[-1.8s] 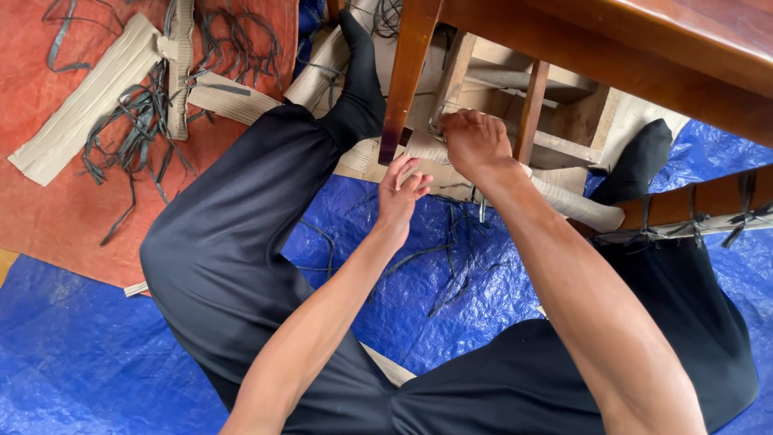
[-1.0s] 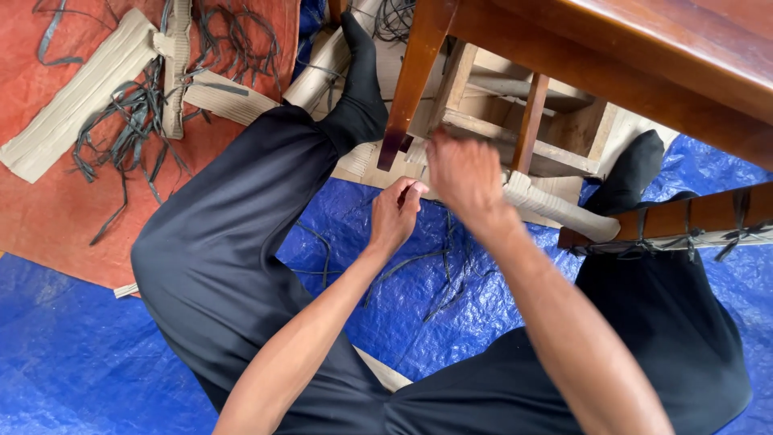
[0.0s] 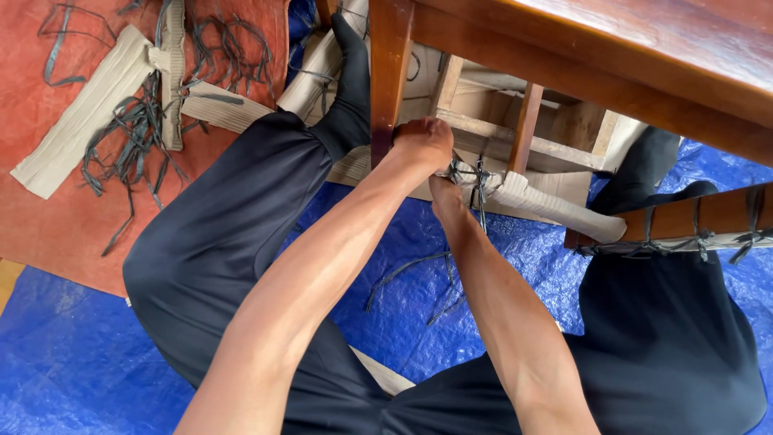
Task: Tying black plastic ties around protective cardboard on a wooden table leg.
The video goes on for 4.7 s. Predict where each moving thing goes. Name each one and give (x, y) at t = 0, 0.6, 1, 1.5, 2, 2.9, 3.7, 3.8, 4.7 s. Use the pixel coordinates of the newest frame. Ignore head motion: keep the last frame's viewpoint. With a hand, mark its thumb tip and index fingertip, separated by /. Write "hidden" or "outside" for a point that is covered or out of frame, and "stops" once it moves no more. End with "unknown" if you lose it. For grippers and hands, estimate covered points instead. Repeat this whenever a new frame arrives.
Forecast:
black plastic tie: (442, 163) (422, 132) (397, 152) (390, 151) (403, 175) (406, 181) (409, 178) (410, 181) (411, 165)
left hand: (434, 158)/(431, 152) (432, 136)/(425, 140) (409, 165)/(403, 173) (386, 171)/(376, 184) (393, 219)/(388, 225) (397, 193)/(399, 199) (398, 160)/(405, 179) (402, 156)/(409, 181) (384, 186)/(385, 191)
right hand: (430, 184)/(422, 193) (436, 187)/(420, 201) (413, 200)/(407, 199) (411, 153)/(408, 152) (410, 141)/(408, 148) (407, 159)/(413, 175) (413, 168)/(412, 169) (410, 165)/(413, 168) (430, 142)/(443, 143)

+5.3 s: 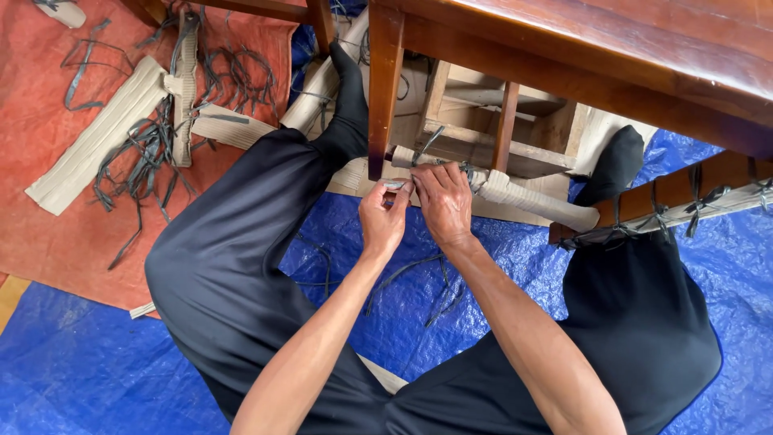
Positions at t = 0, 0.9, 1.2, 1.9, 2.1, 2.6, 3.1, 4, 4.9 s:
left hand: (410, 183)/(408, 184) (411, 153)/(419, 154) (406, 163)/(417, 153) (404, 167)/(410, 155) (407, 163)/(409, 155) (409, 162)/(410, 154) (411, 165)/(414, 154) (407, 166)/(405, 165) (393, 250)/(390, 250)
right hand: (414, 173)/(411, 171) (425, 171)/(425, 166) (427, 171)/(428, 166) (425, 159)/(430, 157) (422, 159)/(426, 159) (416, 165)/(418, 162) (422, 163)/(418, 162) (414, 166)/(419, 169) (424, 254)/(426, 260)

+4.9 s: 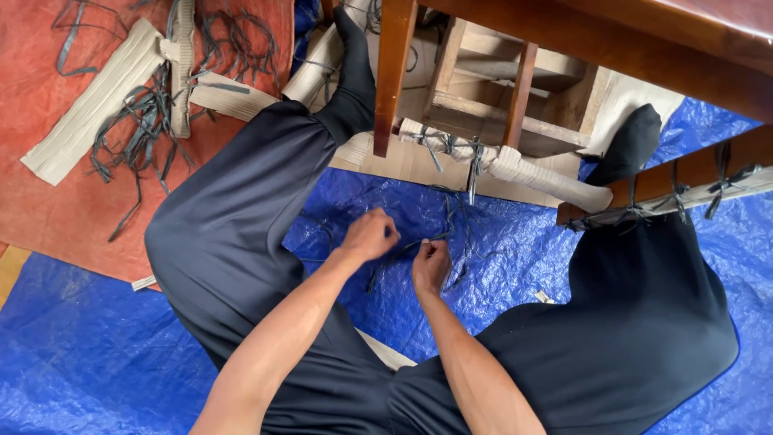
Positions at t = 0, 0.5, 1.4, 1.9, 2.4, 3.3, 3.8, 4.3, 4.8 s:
black plastic tie: (411, 245) (416, 249) (554, 171) (537, 185) (544, 185) (559, 175) (550, 178) (557, 179) (550, 174)
left hand: (394, 237)/(391, 237) (402, 270)/(407, 264) (515, 191)/(526, 190) (541, 158)/(525, 161) (552, 164)/(555, 162) (552, 158)/(542, 162) (557, 155)/(542, 162) (540, 171)/(529, 172) (527, 181)/(513, 189)
right hand: (426, 242)/(428, 247) (423, 249)/(421, 241) (533, 196)/(527, 193) (525, 185)/(522, 191) (517, 199)/(498, 199) (563, 197)/(545, 199) (522, 185)/(507, 190) (540, 197)/(525, 201) (552, 191)/(534, 198)

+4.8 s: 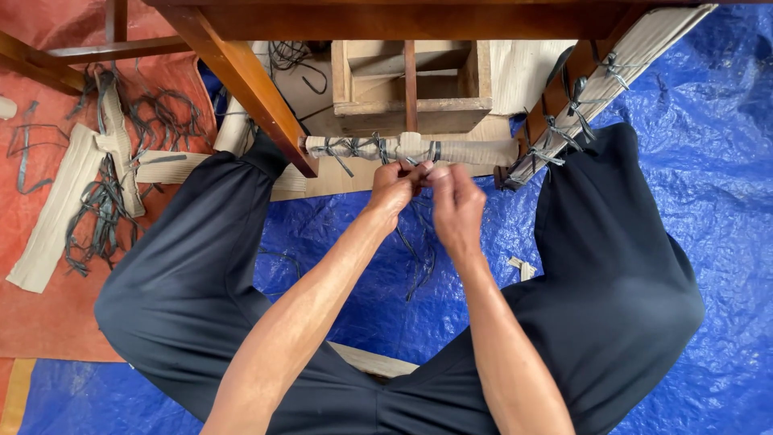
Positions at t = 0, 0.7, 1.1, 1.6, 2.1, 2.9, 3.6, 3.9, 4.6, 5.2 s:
black plastic tie: (434, 153) (438, 155) (434, 146) (428, 150) (436, 158) (436, 148) (439, 147) (438, 146) (447, 143) (444, 150)
left hand: (435, 163)/(428, 175) (432, 186)/(435, 183) (432, 149)/(436, 155) (419, 158)/(427, 144) (430, 159)/(434, 154) (431, 146)/(429, 158) (429, 168)/(430, 174) (431, 166)/(433, 172) (441, 147)/(444, 144) (439, 148)/(436, 144)
right hand: (443, 169)/(432, 180) (444, 131)/(442, 132) (440, 155)/(434, 152) (437, 144)/(439, 157) (438, 153)/(446, 155) (444, 136)/(447, 138) (442, 164)/(442, 162) (433, 163)/(431, 159) (441, 152)/(442, 154) (455, 151)/(453, 154)

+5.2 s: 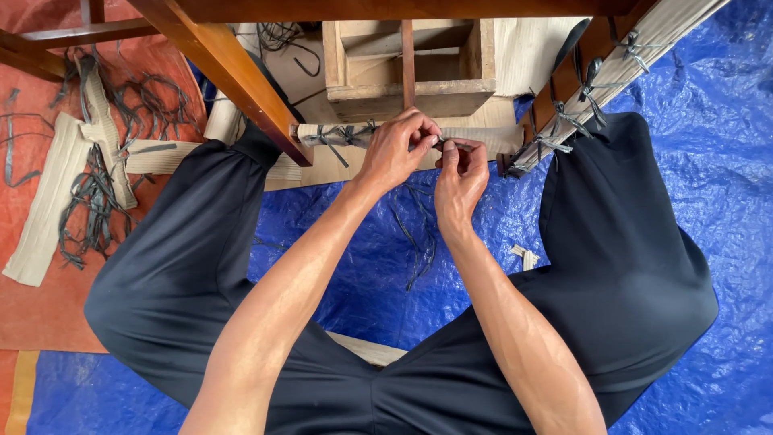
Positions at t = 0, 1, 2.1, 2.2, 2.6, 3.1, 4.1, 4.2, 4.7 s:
black plastic tie: (429, 236) (429, 236) (429, 236) (429, 236) (429, 236) (398, 218) (442, 190) (449, 173) (467, 154)
left hand: (435, 142)/(432, 139) (433, 147)/(437, 141) (425, 141)/(422, 138) (424, 141)/(423, 137) (368, 224)/(373, 220) (352, 247)/(356, 241) (388, 196)/(395, 196) (409, 163)/(415, 161) (465, 113)/(452, 133)
right hand: (452, 146)/(450, 149) (439, 149)/(438, 150) (444, 154)/(441, 158) (445, 160)/(442, 164) (428, 214)/(428, 216) (401, 236)/(403, 237) (448, 174)/(453, 170) (451, 161)/(451, 156) (453, 151)/(455, 154)

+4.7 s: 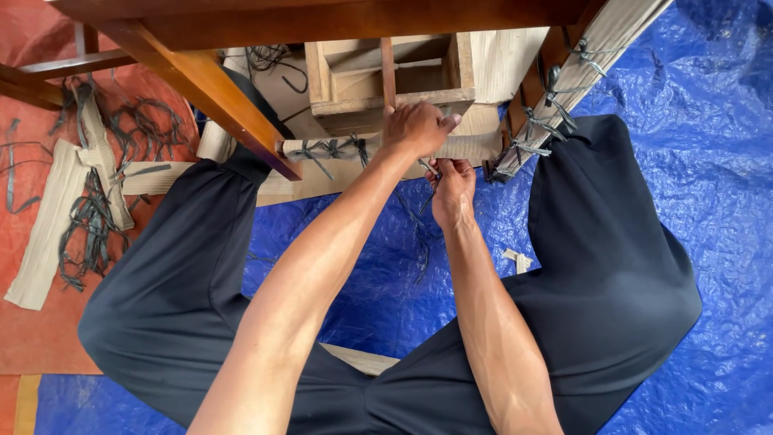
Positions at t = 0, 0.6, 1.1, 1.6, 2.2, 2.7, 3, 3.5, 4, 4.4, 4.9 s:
black plastic tie: (440, 160) (438, 147) (450, 139) (445, 135) (445, 149) (444, 153) (445, 154) (440, 146) (441, 148) (451, 149) (451, 139)
left hand: (449, 118)/(438, 138) (439, 138)/(435, 137) (445, 157)/(445, 156) (444, 122)/(442, 131) (445, 135)/(438, 137) (437, 161)/(441, 158) (438, 161)/(442, 159) (442, 111)/(444, 112) (431, 147)/(437, 148) (445, 144)/(451, 145) (436, 147)/(450, 142)
right hand: (440, 155)/(442, 158) (447, 172)/(437, 174) (465, 117)/(455, 122) (437, 158)/(444, 148) (442, 174)/(431, 178) (449, 166)/(440, 171) (440, 165)/(444, 155) (436, 180)/(431, 179) (449, 149)/(446, 151) (443, 145)/(438, 147) (454, 143)/(443, 158)

